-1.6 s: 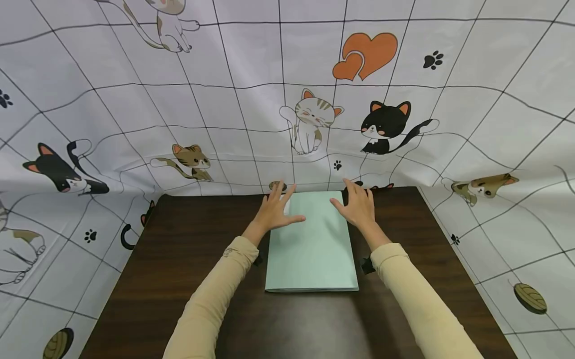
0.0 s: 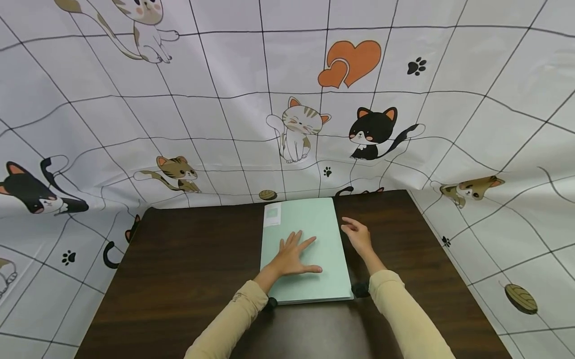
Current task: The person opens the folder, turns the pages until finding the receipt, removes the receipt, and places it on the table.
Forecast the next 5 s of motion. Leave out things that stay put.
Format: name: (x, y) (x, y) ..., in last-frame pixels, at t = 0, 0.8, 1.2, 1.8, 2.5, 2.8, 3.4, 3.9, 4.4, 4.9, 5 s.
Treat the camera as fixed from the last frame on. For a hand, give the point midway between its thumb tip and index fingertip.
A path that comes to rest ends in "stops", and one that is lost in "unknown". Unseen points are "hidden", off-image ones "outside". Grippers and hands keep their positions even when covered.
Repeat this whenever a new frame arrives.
mint green folder: (305, 248) (305, 248) (305, 248) (305, 248) (304, 246) (304, 245) (302, 242) (300, 242) (293, 240) (286, 238) (284, 239)
left hand: (314, 252) (325, 274) (326, 280) (326, 279) (324, 277) (324, 275) (327, 269) (328, 261) (308, 254) (295, 253) (293, 251)
right hand: (339, 221) (336, 232) (336, 235) (336, 237) (336, 237) stops

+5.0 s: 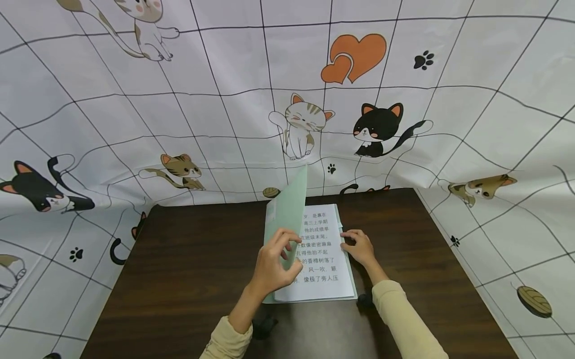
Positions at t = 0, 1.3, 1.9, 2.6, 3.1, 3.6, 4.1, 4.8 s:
mint green folder: (287, 237) (271, 244) (267, 247) (262, 247) stops
left hand: (295, 251) (270, 234) (243, 231) (216, 233) (200, 240) (183, 248) (179, 254) (198, 263)

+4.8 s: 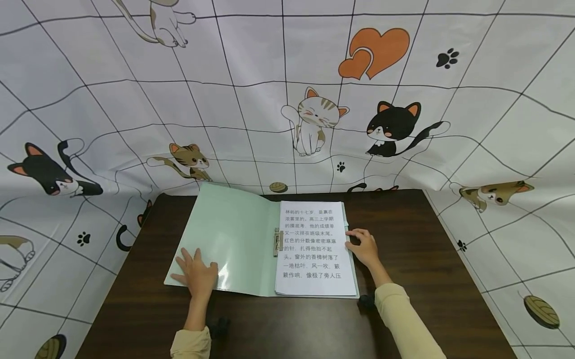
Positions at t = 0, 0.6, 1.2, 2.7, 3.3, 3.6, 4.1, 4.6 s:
left hand: (203, 255) (236, 251) (261, 251) (269, 258) stops
right hand: (343, 237) (343, 237) (343, 237) (345, 224) (339, 207) (337, 203) stops

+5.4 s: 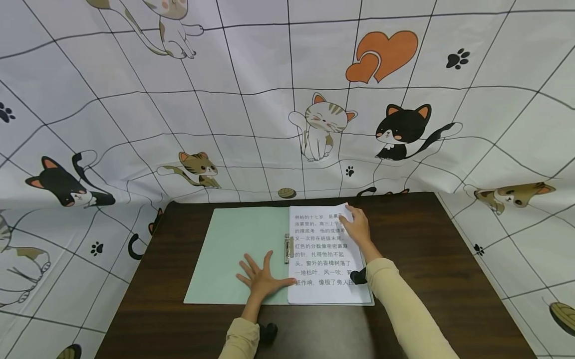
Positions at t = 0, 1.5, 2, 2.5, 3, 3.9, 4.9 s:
right hand: (339, 210) (337, 217) (339, 224) (340, 232) (343, 241) (341, 258) (330, 249)

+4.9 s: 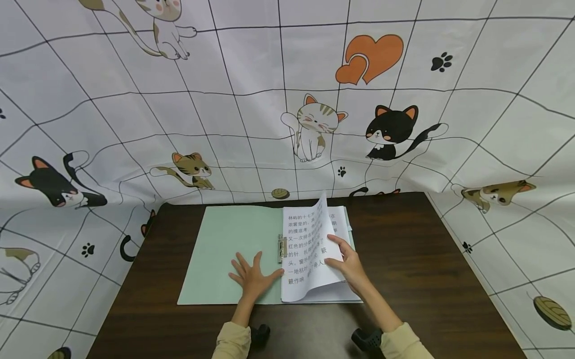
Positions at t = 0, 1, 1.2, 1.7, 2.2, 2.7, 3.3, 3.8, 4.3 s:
white page with Chinese text: (309, 248) (297, 250) (294, 248) (292, 244) (290, 244) (286, 245) (274, 254) (268, 255) (265, 256)
left hand: (268, 260) (287, 215) (288, 209) (281, 215) (274, 228) (271, 236) (257, 243) (255, 250) (247, 253)
right hand: (323, 248) (293, 245) (290, 247) (284, 251) (285, 253) (293, 252) (312, 249) (319, 244) (325, 240)

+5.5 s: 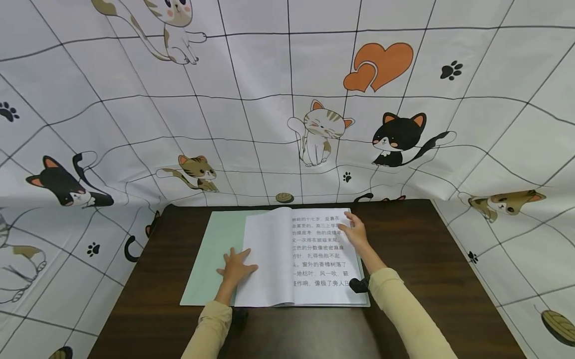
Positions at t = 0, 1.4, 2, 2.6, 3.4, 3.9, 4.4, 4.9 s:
white page with Chinese text: (324, 255) (324, 249) (324, 248) (324, 248) (324, 249) (324, 249) (322, 246) (317, 243)
right hand: (338, 218) (336, 210) (336, 214) (335, 216) (336, 225) (335, 227) (327, 225) (317, 228)

